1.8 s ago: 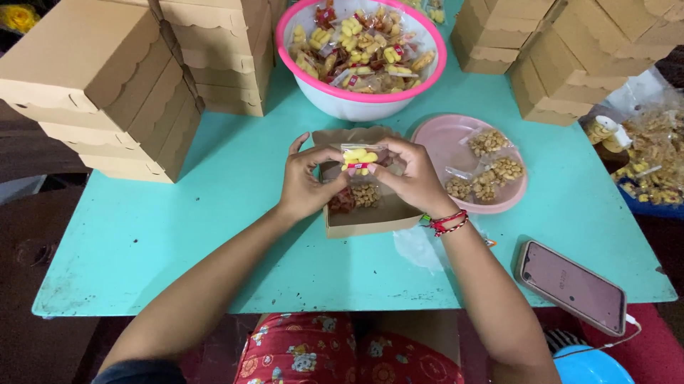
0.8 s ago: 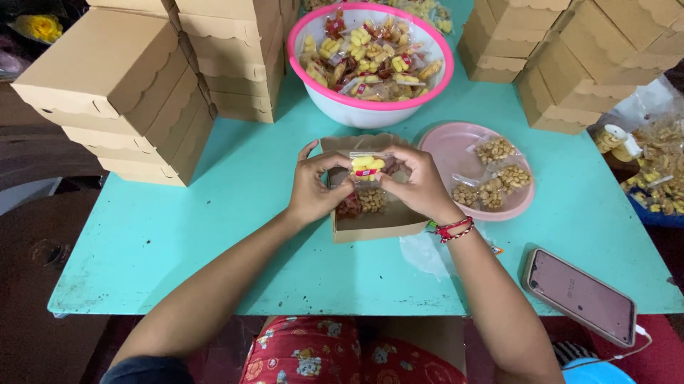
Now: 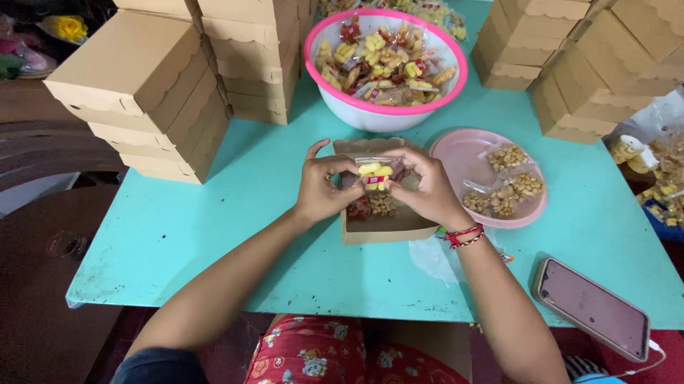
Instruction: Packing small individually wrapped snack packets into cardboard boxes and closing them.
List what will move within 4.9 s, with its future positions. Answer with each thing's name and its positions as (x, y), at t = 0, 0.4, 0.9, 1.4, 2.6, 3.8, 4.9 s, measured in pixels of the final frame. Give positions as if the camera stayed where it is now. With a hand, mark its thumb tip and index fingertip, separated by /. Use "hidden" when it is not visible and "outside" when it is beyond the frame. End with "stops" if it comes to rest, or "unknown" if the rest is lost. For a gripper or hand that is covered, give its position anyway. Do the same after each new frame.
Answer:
yellow snack packet with red label: (375, 175) (370, 176) (364, 191) (389, 201) (383, 234) (383, 234) hidden
brown cardboard box: (387, 207) (387, 207) (387, 207) (384, 200) (376, 221) (363, 194) (359, 205)
left hand: (366, 176)/(358, 176) (372, 175)/(363, 179) (336, 140)/(322, 120) (336, 144)/(325, 150) (314, 178)/(324, 155) (316, 149)/(317, 132) (322, 188)/(337, 156)
right hand: (385, 184)/(378, 154) (376, 192)/(376, 153) (398, 203)/(389, 168) (405, 219)/(397, 191) (413, 171)/(412, 149) (414, 170)/(411, 142) (400, 215)/(379, 179)

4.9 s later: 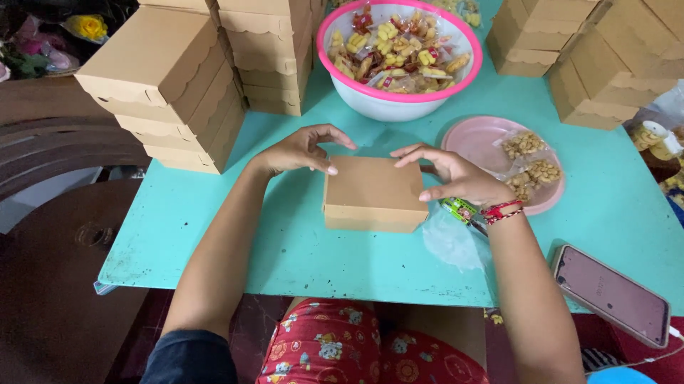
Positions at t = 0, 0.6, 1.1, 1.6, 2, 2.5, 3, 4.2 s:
brown cardboard box: (374, 192) (373, 192) (373, 191) (372, 195) (376, 195) (143, 11) (114, 6) (118, 11)
left hand: (338, 175)/(352, 143) (335, 187)/(351, 149) (336, 190)/(352, 150) (328, 217)/(334, 139) (343, 241)/(301, 141) (161, 113)/outside (147, 77)/outside (169, 86)/(25, 40)
right hand: (416, 200)/(394, 165) (409, 213)/(385, 162) (409, 214)/(386, 162) (410, 216)/(388, 166) (411, 196)/(393, 150) (422, 154)/(417, 129) (415, 167)/(409, 138) (411, 175)/(404, 148)

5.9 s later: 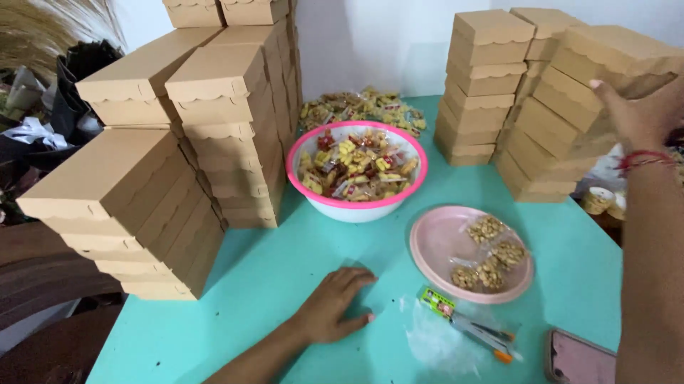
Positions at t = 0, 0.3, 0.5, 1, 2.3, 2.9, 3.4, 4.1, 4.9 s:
brown cardboard box: (620, 62) (613, 63) (611, 61) (394, 185) (330, 282) (354, 287) (366, 286) (362, 291) (368, 292)
left hand: (373, 317)/(376, 282) (370, 314)/(372, 278) (369, 315)/(372, 278) (320, 295)/(309, 224) (246, 312)/(295, 220) (310, 341)/(316, 248) (324, 337)/(325, 257) (330, 355)/(312, 252) (347, 338)/(316, 239)
right hand: (598, 79)/(674, 72) (605, 80)/(620, 81) (617, 75)/(637, 82) (435, 220)/(454, 151) (416, 239)/(401, 232) (413, 239)/(391, 263) (429, 223)/(407, 223) (421, 226)/(401, 221) (483, 242)/(499, 230)

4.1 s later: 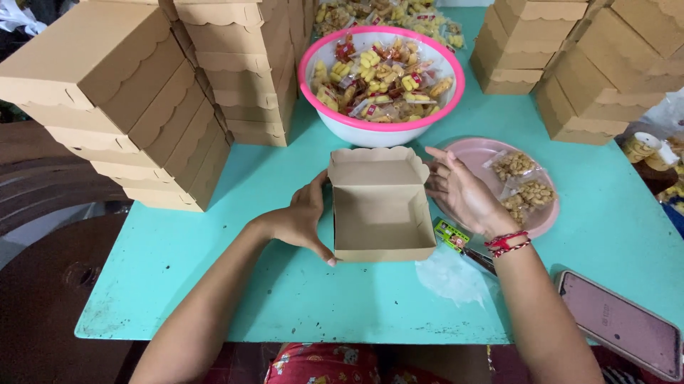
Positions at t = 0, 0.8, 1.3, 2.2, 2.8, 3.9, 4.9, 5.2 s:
clear packet of peanuts: (535, 193) (529, 189) (515, 175) (404, 198) (378, 203) (377, 202) (387, 201) (369, 219)
left hand: (340, 273)/(325, 172) (359, 258)/(332, 157) (361, 250)/(339, 157) (378, 224)/(363, 178) (374, 211)/(371, 196) (377, 216)/(369, 205) (342, 189)/(327, 162) (350, 193)/(330, 171)
right hand: (451, 151)/(427, 146) (510, 177)/(529, 166) (526, 166)/(526, 172) (425, 182)/(409, 180) (390, 213)/(388, 200) (391, 213)/(389, 203) (403, 205)/(400, 197) (383, 218)/(378, 203)

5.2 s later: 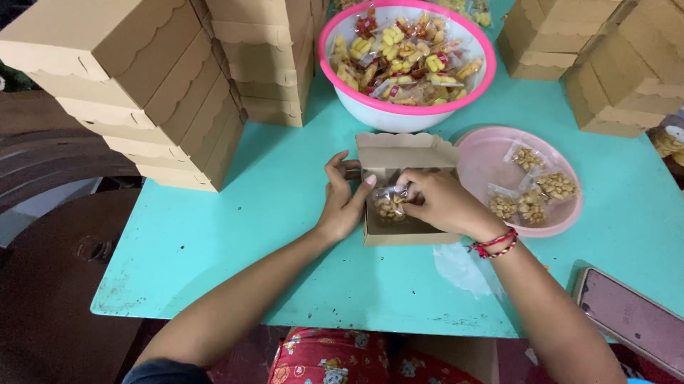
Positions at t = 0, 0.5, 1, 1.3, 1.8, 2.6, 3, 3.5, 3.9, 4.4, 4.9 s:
clear packet of peanuts: (390, 206) (389, 206) (380, 206) (377, 205) (377, 203) (382, 206) stops
yellow snack packet with red label: hidden hidden hidden hidden hidden (446, 67) (451, 60) (419, 177) (419, 189) (406, 165) (400, 170)
left hand: (371, 178)/(349, 155) (367, 182)/(356, 156) (365, 178)/(355, 156) (370, 179)/(357, 155) (373, 179)/(354, 154) (359, 172)/(345, 154) (363, 175)/(348, 156) (372, 177)/(357, 147) (413, 192)/(404, 189) (401, 171)/(386, 174) (393, 178)/(386, 173)
right hand: (404, 205)/(399, 190) (403, 217)/(393, 199) (385, 213)/(384, 202) (384, 209)/(381, 201) (380, 211)/(376, 198) (445, 71)/(441, 74) (464, 73)/(464, 55) (426, 171)/(425, 162) (429, 186)/(435, 189) (416, 183)/(411, 171) (406, 190)/(408, 188)

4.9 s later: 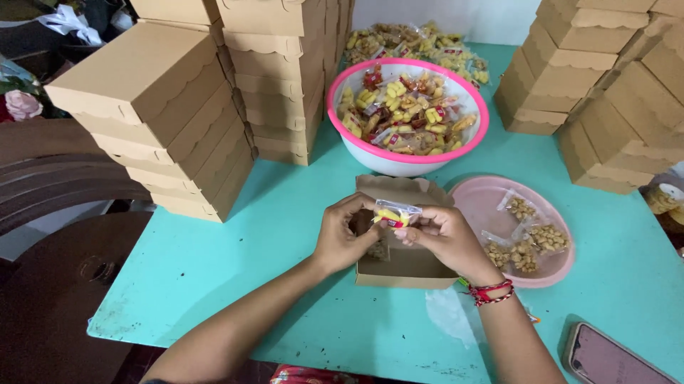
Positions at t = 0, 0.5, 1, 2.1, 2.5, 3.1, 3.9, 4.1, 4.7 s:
left hand: (386, 223)/(379, 217) (387, 232)/(386, 226) (391, 226)/(384, 220) (388, 218)/(389, 211) (385, 220)/(391, 213) (376, 216)/(389, 207) (385, 220)/(387, 208) (383, 218)/(389, 209) (376, 212)/(385, 206)
right hand: (398, 234)/(400, 232) (395, 238)/(401, 241) (401, 228)/(406, 229) (405, 225)/(414, 232) (409, 228)/(419, 235) (409, 225)/(413, 231) (415, 220)/(412, 222) (416, 220)/(413, 222) (414, 214)/(426, 179)

